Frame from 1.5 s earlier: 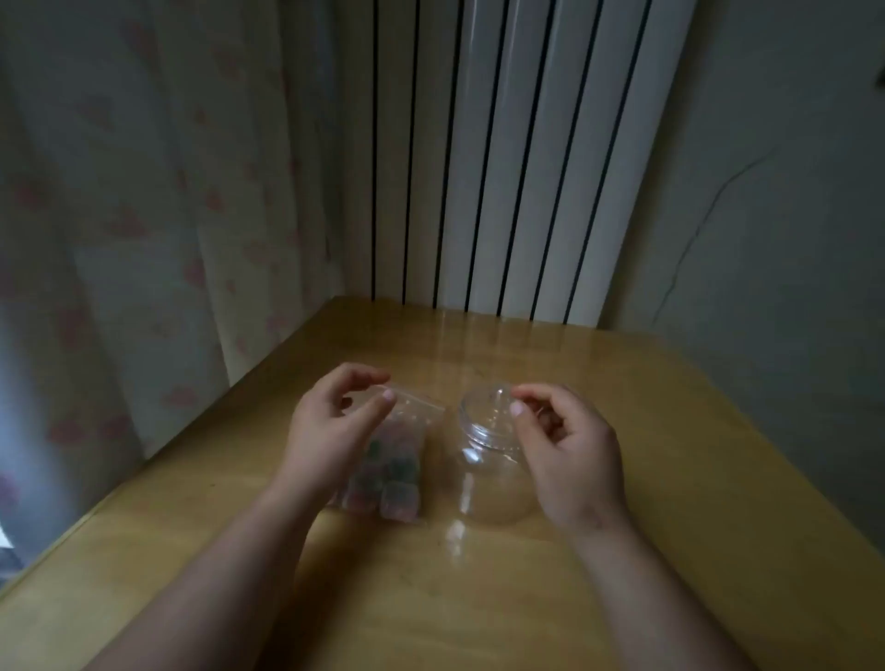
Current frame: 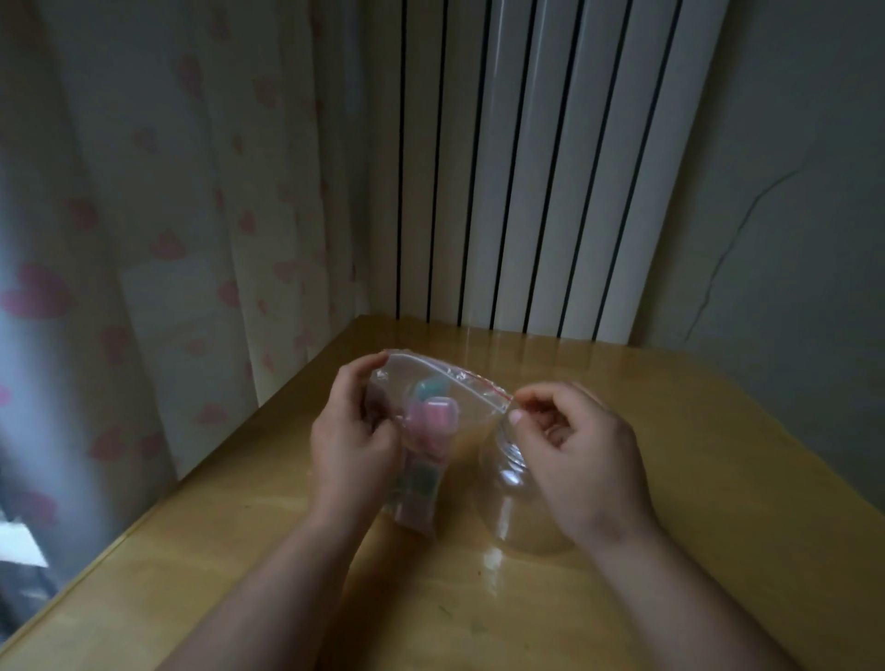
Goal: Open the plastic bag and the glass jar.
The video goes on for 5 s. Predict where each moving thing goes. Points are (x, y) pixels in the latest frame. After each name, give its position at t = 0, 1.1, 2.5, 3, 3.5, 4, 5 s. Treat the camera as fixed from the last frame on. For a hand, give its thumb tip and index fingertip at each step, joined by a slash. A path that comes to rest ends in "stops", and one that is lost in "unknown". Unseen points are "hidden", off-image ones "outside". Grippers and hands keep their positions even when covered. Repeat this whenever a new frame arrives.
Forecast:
clear zip plastic bag: (426, 436) (443, 444) (433, 450) (435, 454) (436, 444) (446, 444) (425, 450)
clear jar lid: (514, 440) (514, 440) (514, 440) (514, 440) (514, 440) (514, 440) (542, 430)
left hand: (385, 419)/(391, 355) (427, 395)/(438, 414) (426, 407)/(430, 428) (423, 405)/(433, 427) (386, 395)/(395, 411) (459, 463)/(417, 363) (562, 519)/(503, 407)
right hand: (514, 409)/(510, 395) (433, 398)/(455, 415) (440, 399)/(452, 414) (435, 393)/(438, 409) (505, 360)/(501, 350) (506, 358)/(499, 360) (526, 412)/(540, 397)

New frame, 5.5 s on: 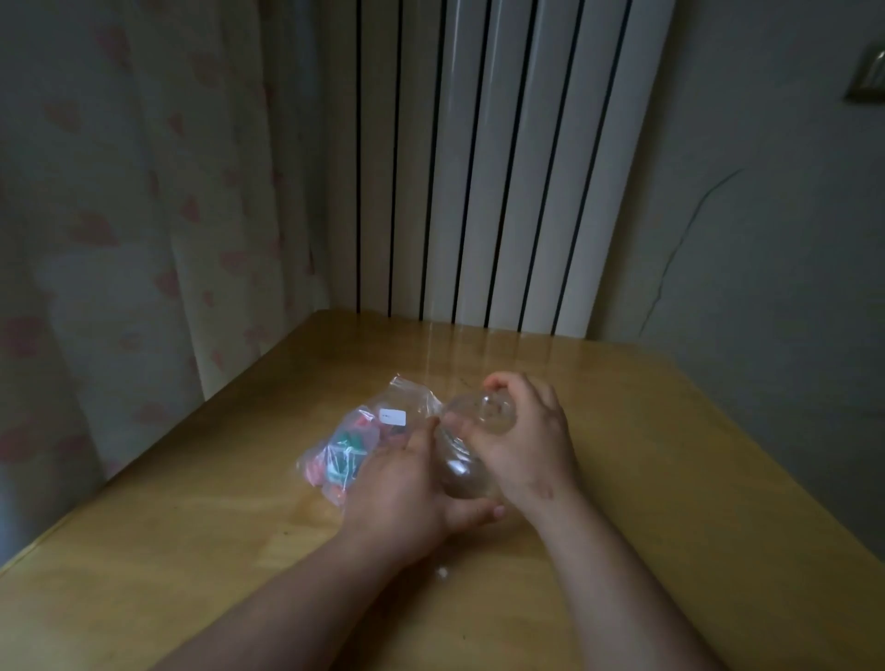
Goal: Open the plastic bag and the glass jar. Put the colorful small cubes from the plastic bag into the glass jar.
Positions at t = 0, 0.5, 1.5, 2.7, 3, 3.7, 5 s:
clear jar lid: (478, 415) (476, 417) (476, 417) (479, 414) (482, 414) (563, 435) (553, 459)
left hand: (506, 507)/(443, 417) (505, 526)/(458, 425) (504, 520)/(446, 406) (508, 521)/(456, 430) (505, 522)/(445, 421) (492, 510)/(431, 389) (337, 424)/(334, 421)
right hand: (447, 417)/(476, 386) (435, 445)/(471, 380) (445, 442)/(502, 359) (434, 438)/(488, 372) (443, 433)/(498, 365) (533, 438)/(574, 419) (445, 352)/(428, 335)

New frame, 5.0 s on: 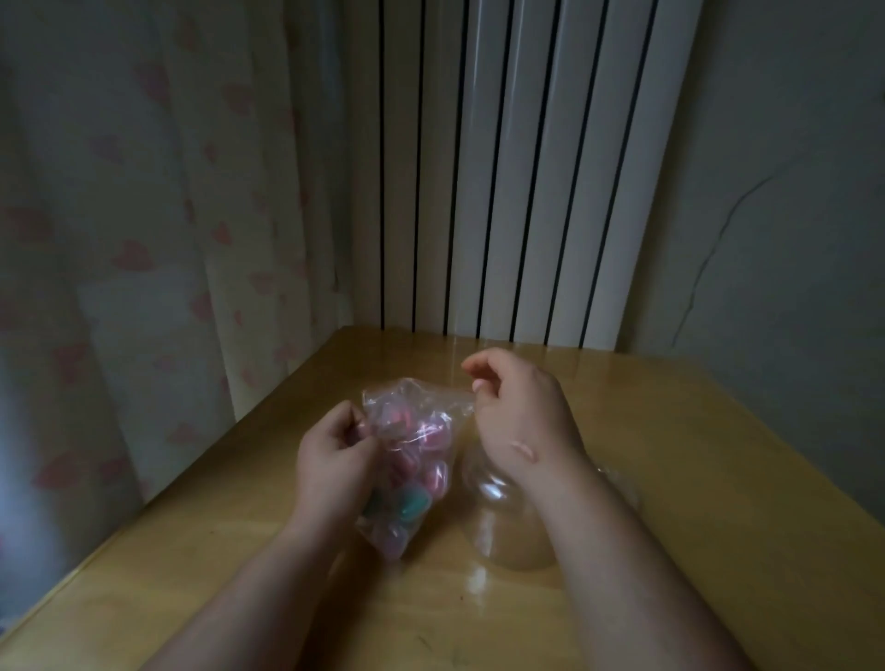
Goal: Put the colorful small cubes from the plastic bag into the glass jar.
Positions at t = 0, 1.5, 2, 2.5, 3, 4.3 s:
small pink cube: hidden (422, 445) (517, 415) (496, 489) stops
small orange cube: hidden hidden (458, 427) (459, 429) (455, 434) (540, 522)
left hand: (370, 447)/(369, 446) (406, 459)/(412, 449) (402, 452)/(409, 454) (397, 452)/(406, 450) (391, 461)/(401, 462) (394, 456)/(399, 460)
right hand: (480, 373)/(462, 356) (432, 436)/(437, 446) (511, 417)/(501, 406) (465, 388)/(445, 388) (457, 426)/(437, 400) (530, 403)/(510, 380)

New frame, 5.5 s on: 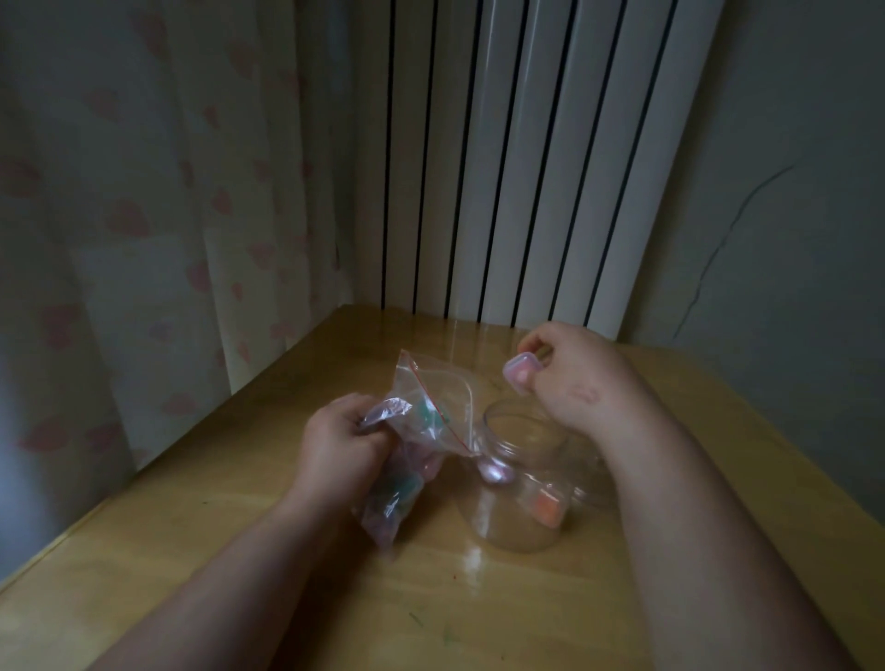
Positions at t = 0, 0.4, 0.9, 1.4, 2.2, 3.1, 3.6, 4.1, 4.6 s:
clear zip plastic bag: (415, 443) (416, 441) (408, 448) (407, 447) (414, 444) (390, 440) (428, 365) (408, 393) (417, 404)
small pink cube: (521, 371) (489, 515) stops
small teal cube: (430, 419) (429, 417) (427, 415) (452, 409) (533, 482) stops
left hand: (386, 434)/(399, 428) (386, 431)/(398, 426) (390, 440)/(410, 427) (391, 435)/(397, 425) (396, 429)/(405, 422) (385, 411)/(391, 398) (360, 364)/(392, 395) (399, 437)/(385, 363) (416, 426)/(403, 369)
right hand: (515, 359)/(513, 353) (515, 368)/(510, 351) (442, 423)/(423, 401) (435, 425)/(444, 407) (477, 385)/(466, 381) (396, 463)/(404, 412) (474, 344)/(456, 336) (464, 359)/(433, 361) (459, 405)/(453, 405)

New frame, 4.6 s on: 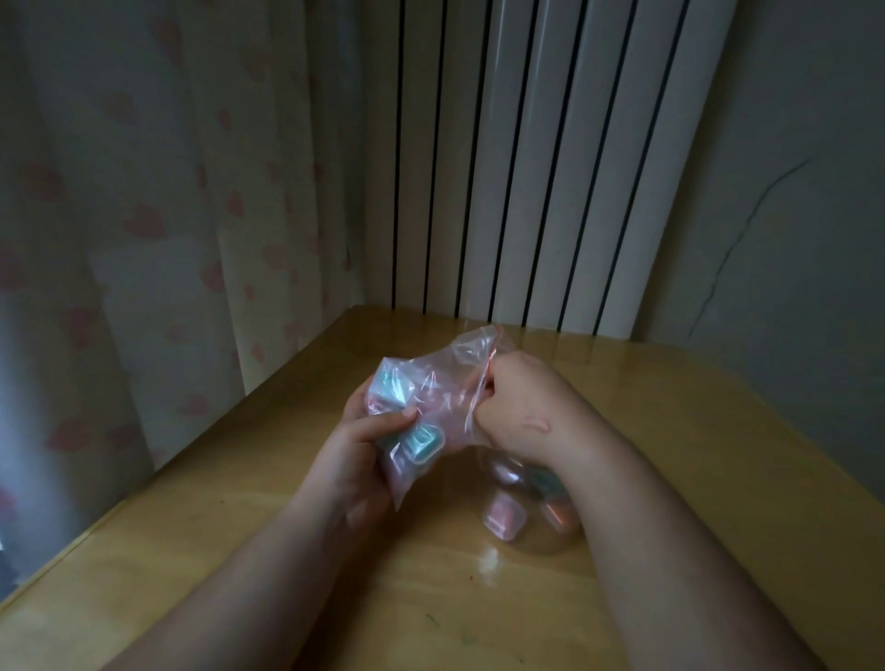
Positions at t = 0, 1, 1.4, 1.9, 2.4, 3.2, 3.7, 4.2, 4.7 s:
clear zip plastic bag: (431, 404) (429, 389) (424, 393) (420, 404) (419, 387) (416, 390) (411, 402) stops
small pink cube: (467, 396) (551, 401) (529, 498) stops
small pink cube: hidden (422, 388) (425, 392) (445, 396) (536, 385) (526, 485) stops
small pink cube: hidden hidden hidden hidden (429, 416) (429, 418) (439, 422) (446, 387) (444, 375)
left hand: (430, 426)/(416, 369) (397, 390)/(400, 363) (400, 393)/(405, 363) (410, 406)/(405, 366) (392, 392)/(382, 362) (394, 391)/(394, 359) (408, 409)/(410, 363) (405, 407)/(411, 363) (399, 393)/(411, 365)
right hand: (474, 405)/(467, 405) (550, 413)/(549, 401) (468, 367)/(446, 369) (440, 405)/(441, 378) (530, 384)/(535, 380) (484, 370)/(458, 371) (445, 390)/(438, 366) (421, 386)/(434, 352) (435, 371)/(449, 363)

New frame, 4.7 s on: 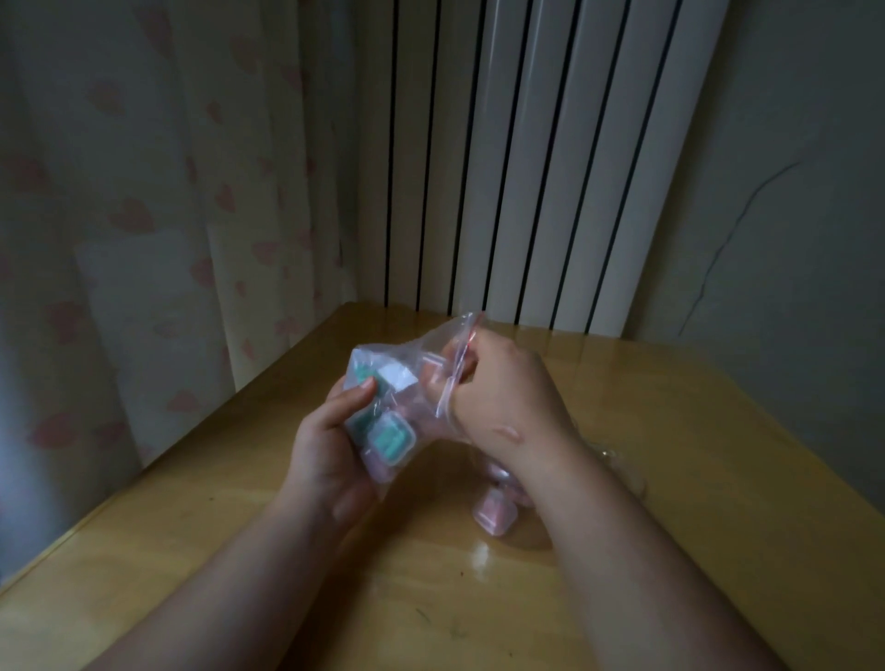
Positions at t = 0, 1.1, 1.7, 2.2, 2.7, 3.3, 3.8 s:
small pink cube: (436, 371) hidden hidden hidden (544, 471) hidden hidden
small pink cube: hidden hidden (441, 405) (461, 405) (539, 380) hidden hidden
small pink cube: hidden hidden hidden hidden (401, 402) (406, 401) (427, 394)
left hand: (390, 389)/(403, 361) (381, 387)/(398, 362) (385, 397)/(408, 364) (380, 383)/(392, 363) (367, 383)/(380, 366) (373, 385)/(390, 366) (390, 402)/(399, 366)
right hand: (427, 367)/(441, 359) (447, 386)/(424, 387) (397, 398)/(425, 383) (451, 395)/(450, 383) (538, 385)/(535, 372) (447, 388)/(429, 400) (418, 390)/(411, 381)

